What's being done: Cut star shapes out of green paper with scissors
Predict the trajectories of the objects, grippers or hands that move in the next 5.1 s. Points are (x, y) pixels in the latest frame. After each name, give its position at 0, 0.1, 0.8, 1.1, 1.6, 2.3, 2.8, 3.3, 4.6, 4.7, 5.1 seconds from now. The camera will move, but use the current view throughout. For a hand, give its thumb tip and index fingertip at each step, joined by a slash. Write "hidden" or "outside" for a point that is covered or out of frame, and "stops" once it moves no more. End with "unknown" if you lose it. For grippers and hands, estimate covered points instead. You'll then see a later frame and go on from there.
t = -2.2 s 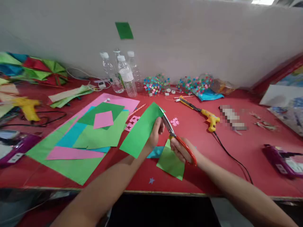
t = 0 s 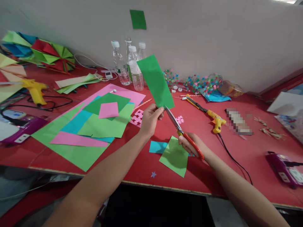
dark green paper strip: (156, 82) (156, 82) (159, 84) (159, 85) (158, 86) (156, 88) (150, 91) (155, 91) (148, 94) (150, 93) (153, 91)
right hand: (176, 136)/(181, 144) (176, 136)/(181, 145) (176, 136)/(183, 144) (176, 136)/(183, 144) (176, 136)/(184, 144) (176, 137)/(185, 144) (180, 134)/(183, 146) (177, 136)/(185, 145) (182, 133)/(184, 144) (182, 134)/(185, 144) (179, 136)/(186, 143)

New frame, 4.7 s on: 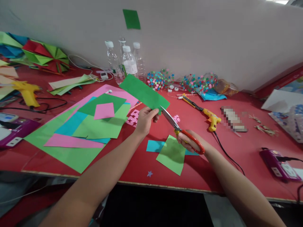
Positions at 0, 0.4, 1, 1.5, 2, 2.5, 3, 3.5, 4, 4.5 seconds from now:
dark green paper strip: (144, 93) (147, 92) (146, 92) (147, 90) (146, 91) (141, 98) (142, 100) (142, 99) (143, 99) (145, 84)
right hand: (176, 133)/(180, 143) (174, 135)/(181, 142) (173, 135)/(181, 143) (173, 135)/(181, 142) (172, 135)/(180, 143) (173, 132)/(176, 145) (172, 133)/(174, 145) (169, 133)/(175, 144) (168, 135)/(177, 143) (173, 133)/(179, 144)

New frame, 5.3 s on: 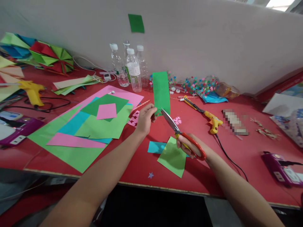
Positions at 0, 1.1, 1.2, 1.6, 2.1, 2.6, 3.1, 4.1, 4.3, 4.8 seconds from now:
dark green paper strip: (161, 93) (181, 93) (181, 95) (182, 96) (182, 95) (183, 95) (183, 96) (181, 99) (180, 99) (174, 89)
left hand: (156, 108)/(153, 114) (159, 108)/(159, 113) (159, 108)/(159, 114) (161, 109)/(160, 115) (161, 109)/(161, 115) (161, 109)/(161, 115) (161, 109)/(160, 115) (160, 108)/(160, 114) (159, 109)/(160, 115) (161, 110)/(161, 117)

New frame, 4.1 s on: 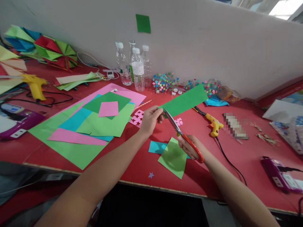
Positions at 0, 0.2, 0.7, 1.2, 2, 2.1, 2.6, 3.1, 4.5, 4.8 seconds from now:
dark green paper strip: (185, 101) (184, 101) (178, 90) (178, 89) (175, 89) (175, 89) (175, 89) (178, 89) (183, 125) (183, 125)

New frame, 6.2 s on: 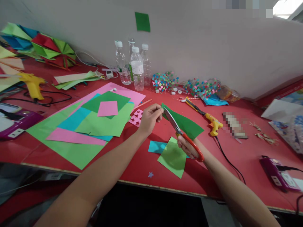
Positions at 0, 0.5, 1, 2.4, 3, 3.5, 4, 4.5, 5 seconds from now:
dark green paper strip: (184, 124) (184, 123) (183, 122) (187, 111) (187, 108) (186, 108) (182, 115) (187, 110) (181, 112)
left hand: (163, 109)/(162, 114) (163, 109)/(162, 114) (163, 108)/(161, 111) (165, 111)/(162, 115) (166, 111)/(163, 115) (165, 111)/(162, 115) (163, 108)/(162, 111) (165, 110)/(164, 110) (164, 110)/(167, 108)

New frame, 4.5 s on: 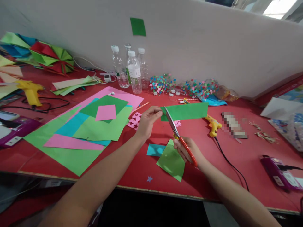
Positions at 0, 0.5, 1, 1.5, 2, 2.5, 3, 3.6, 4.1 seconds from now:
dark green paper strip: (185, 112) (178, 114) (165, 123) (159, 127) (156, 128) stops
left hand: (162, 113)/(162, 113) (162, 113)/(164, 111) (158, 110)/(159, 111) (157, 109)/(158, 113) (158, 110)/(158, 113) stops

